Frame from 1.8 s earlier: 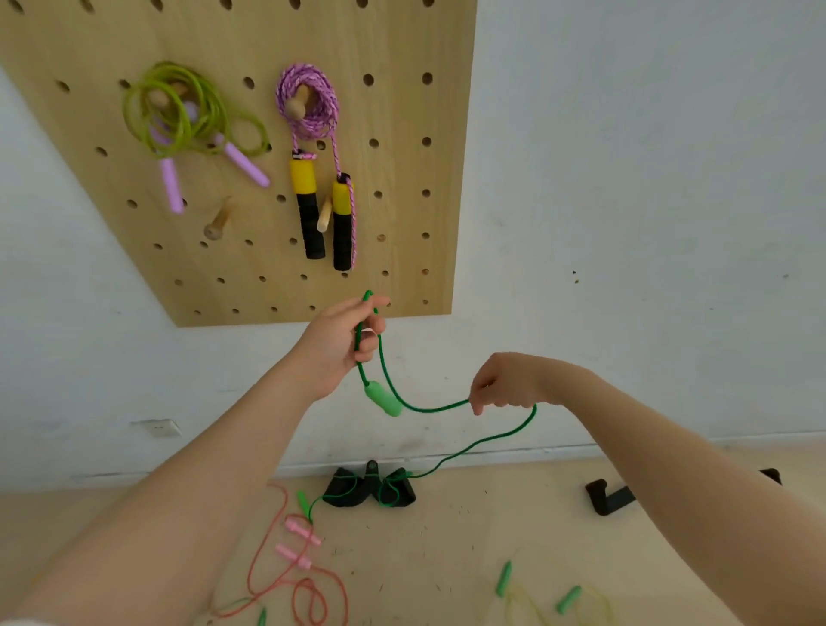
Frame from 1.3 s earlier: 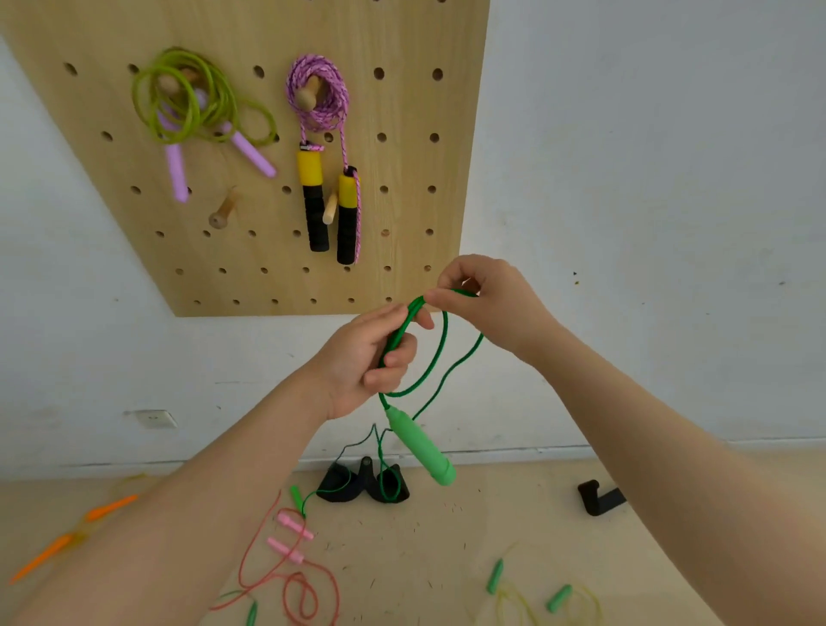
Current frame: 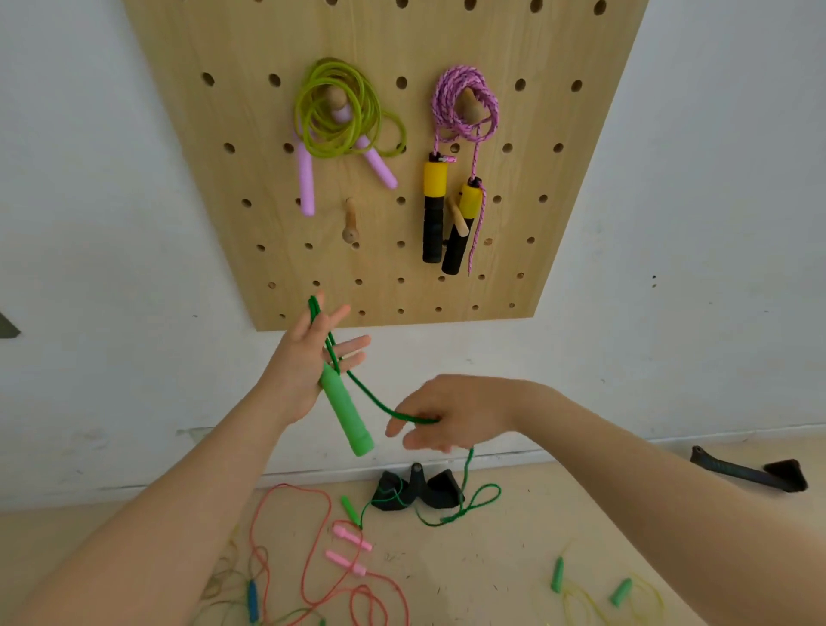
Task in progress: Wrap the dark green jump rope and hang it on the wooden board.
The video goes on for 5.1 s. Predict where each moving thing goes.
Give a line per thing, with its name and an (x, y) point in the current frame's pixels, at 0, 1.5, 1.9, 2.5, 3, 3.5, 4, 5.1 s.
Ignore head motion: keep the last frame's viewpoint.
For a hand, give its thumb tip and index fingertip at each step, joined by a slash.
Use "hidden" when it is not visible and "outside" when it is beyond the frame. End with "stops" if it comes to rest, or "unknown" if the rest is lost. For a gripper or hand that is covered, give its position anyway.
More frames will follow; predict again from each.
dark green jump rope: (342, 377) (481, 378) (453, 366) (574, 364) (522, 399) (548, 352) (553, 405) (589, 373)
left hand: (329, 308)/(324, 288) (488, 322)/(532, 326) (439, 299)/(436, 290) (595, 309)/(634, 302) (525, 357)/(513, 340) (609, 310)/(590, 298) (558, 363)/(563, 366) (580, 324)/(643, 358)
right hand: (402, 435)/(385, 430) (544, 260)/(542, 283) (504, 408)/(490, 418) (565, 335)/(579, 364) (595, 381)/(609, 399) (572, 359)/(565, 381) (605, 302)/(615, 318) (604, 312)/(607, 325)

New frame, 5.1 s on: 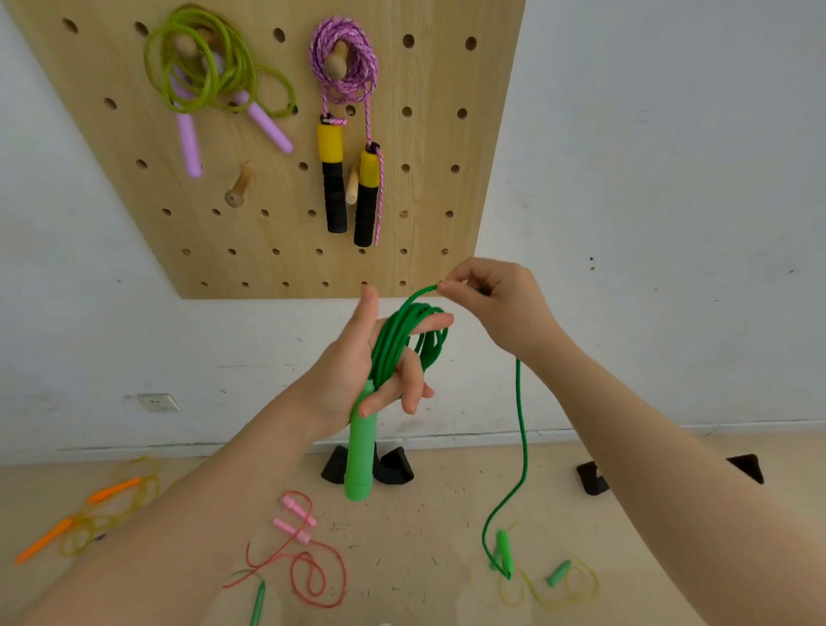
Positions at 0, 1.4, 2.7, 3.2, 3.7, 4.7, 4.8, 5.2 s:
dark green jump rope: (407, 342) (353, 353) (419, 405) (421, 368) (388, 390) (376, 370) (380, 388) (386, 367)
left hand: (370, 287)/(458, 328) (384, 329)/(393, 312) (415, 341)/(398, 405) (404, 338)/(411, 350) (382, 364)/(379, 367) (363, 337)/(375, 349) (370, 350)/(379, 363) (371, 326)/(390, 327)
right hand: (441, 280)/(446, 295) (388, 423)/(407, 432) (415, 364)/(401, 334) (423, 330)/(427, 369) (434, 332)/(428, 357) (379, 357)/(385, 350) (384, 381)/(408, 388) (372, 321)/(374, 284)

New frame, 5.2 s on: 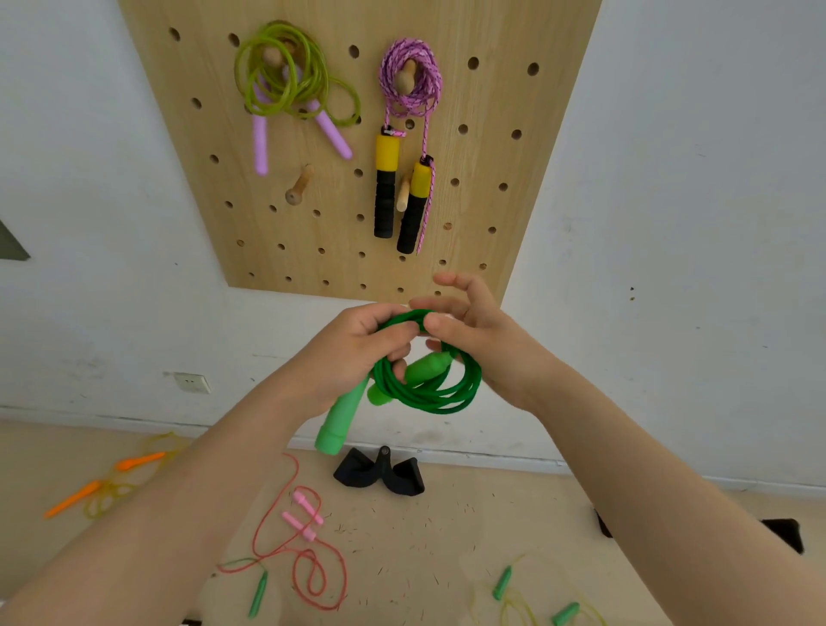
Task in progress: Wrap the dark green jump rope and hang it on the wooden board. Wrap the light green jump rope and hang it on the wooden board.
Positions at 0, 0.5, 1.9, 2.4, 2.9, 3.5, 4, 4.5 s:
dark green jump rope: (425, 365) (389, 343) (262, 243) (361, 140) outside outside (472, 17) (472, 17)
left hand: (414, 326)/(433, 328) (368, 299)/(390, 294) (238, 188)/(249, 183) (332, 107)/(329, 73) outside outside outside (301, 365)/(312, 352)
right hand: (418, 319)/(421, 285) (368, 304)/(350, 313) (235, 225)/(228, 174) (352, 106)/(350, 98) outside outside (517, 10)/outside (389, 374)/(379, 376)

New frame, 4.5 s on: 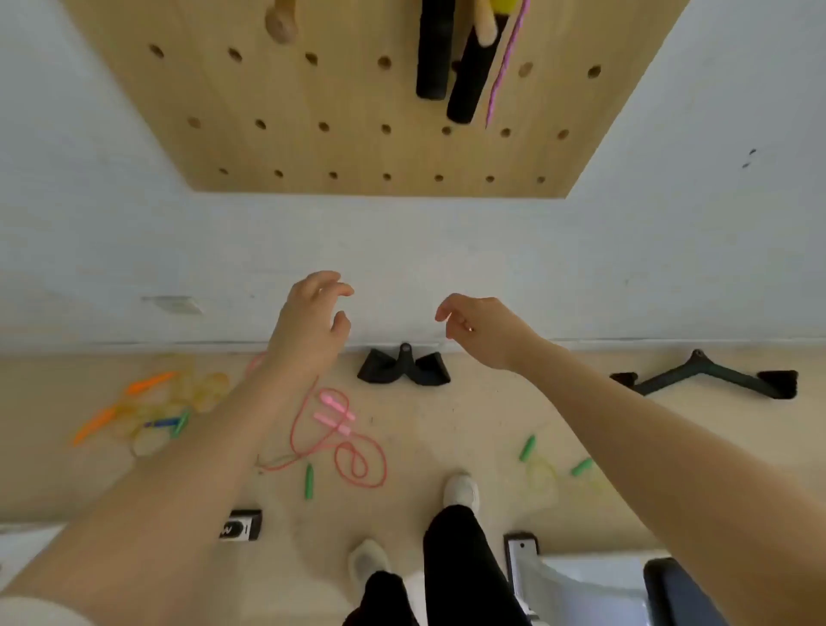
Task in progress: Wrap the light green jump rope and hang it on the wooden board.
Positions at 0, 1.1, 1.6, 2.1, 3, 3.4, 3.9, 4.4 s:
light green jump rope: (307, 478) (314, 472) (349, 422) (333, 309) (474, 282) (662, 405) outside outside
left hand: (335, 313)/(345, 292) (319, 481)/(310, 476) (362, 411)/(370, 421) (310, 296)/(303, 246) (436, 210)/(473, 156) (613, 251)/(618, 199) (715, 259)/(751, 357) (678, 220)/(752, 294)
right hand: (457, 316)/(440, 317) (365, 461)/(358, 463) (353, 432)/(350, 432) (425, 359)/(435, 381) (609, 291)/(612, 330) (683, 351)/(684, 382) (752, 253)/(721, 264) (703, 233)/(728, 295)

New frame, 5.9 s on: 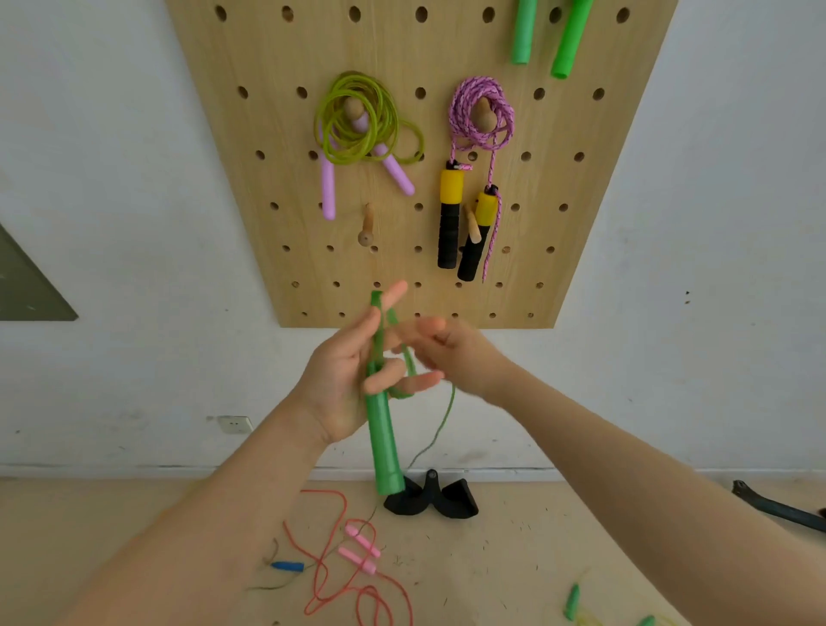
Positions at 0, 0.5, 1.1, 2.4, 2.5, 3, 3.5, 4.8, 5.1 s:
light green jump rope: (387, 361) (371, 392) (372, 331) (599, 356) (623, 369) (621, 341) (639, 365) (624, 325) (607, 342)
left hand: (384, 307)/(416, 285) (384, 345)/(411, 333) (352, 271)/(363, 245) (596, 315)/(591, 304) (624, 331)/(633, 334) (644, 294)/(646, 279) (644, 341)/(669, 340) (660, 272)/(666, 269) (601, 314)/(603, 305)
right hand: (409, 339)/(400, 358) (387, 363)/(403, 379) (459, 421)/(447, 446) (654, 375)/(657, 389) (669, 329)/(683, 345) (634, 352)/(649, 376) (672, 314)/(676, 332) (635, 347)/(648, 370) (677, 350)/(673, 365)

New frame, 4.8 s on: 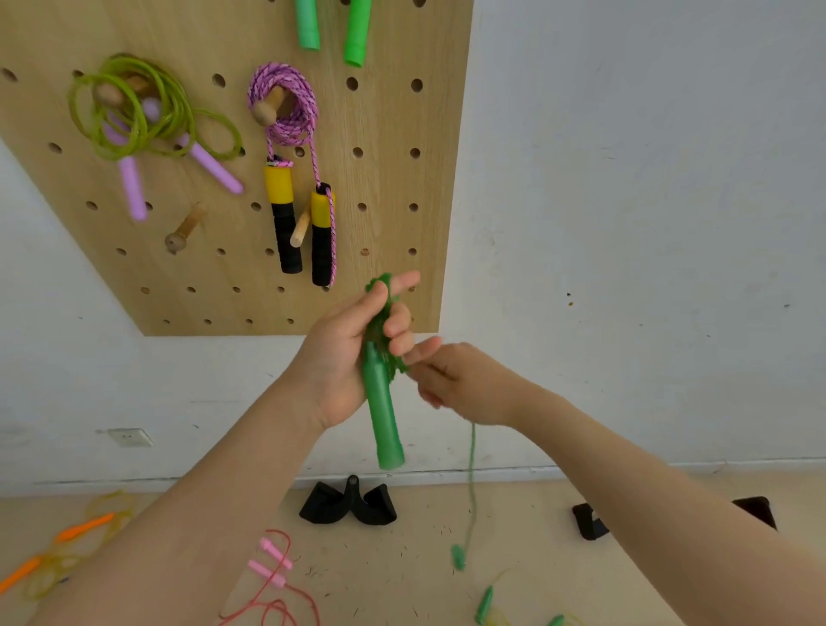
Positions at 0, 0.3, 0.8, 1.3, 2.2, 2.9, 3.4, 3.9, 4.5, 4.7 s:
light green jump rope: (379, 342) (364, 361) (364, 333) (410, 389) (370, 354) (407, 393) (403, 387) (380, 405) (261, 392) (218, 370)
left hand: (395, 285)/(429, 279) (381, 328)/(398, 317) (363, 279)/(391, 262) (418, 337)/(470, 368) (369, 314)/(398, 299) (405, 338)/(384, 379) (353, 329)/(397, 366) (365, 351)/(367, 388) (235, 338)/(248, 372) (202, 312)/(208, 349)
right hand: (409, 364)/(411, 391) (406, 373)/(399, 391) (396, 375)/(381, 391) (437, 323)/(445, 336) (416, 376)/(424, 350) (409, 370)/(408, 385) (418, 359)/(411, 374) (459, 326)/(465, 323) (313, 356)/(327, 348) (231, 364)/(222, 365)

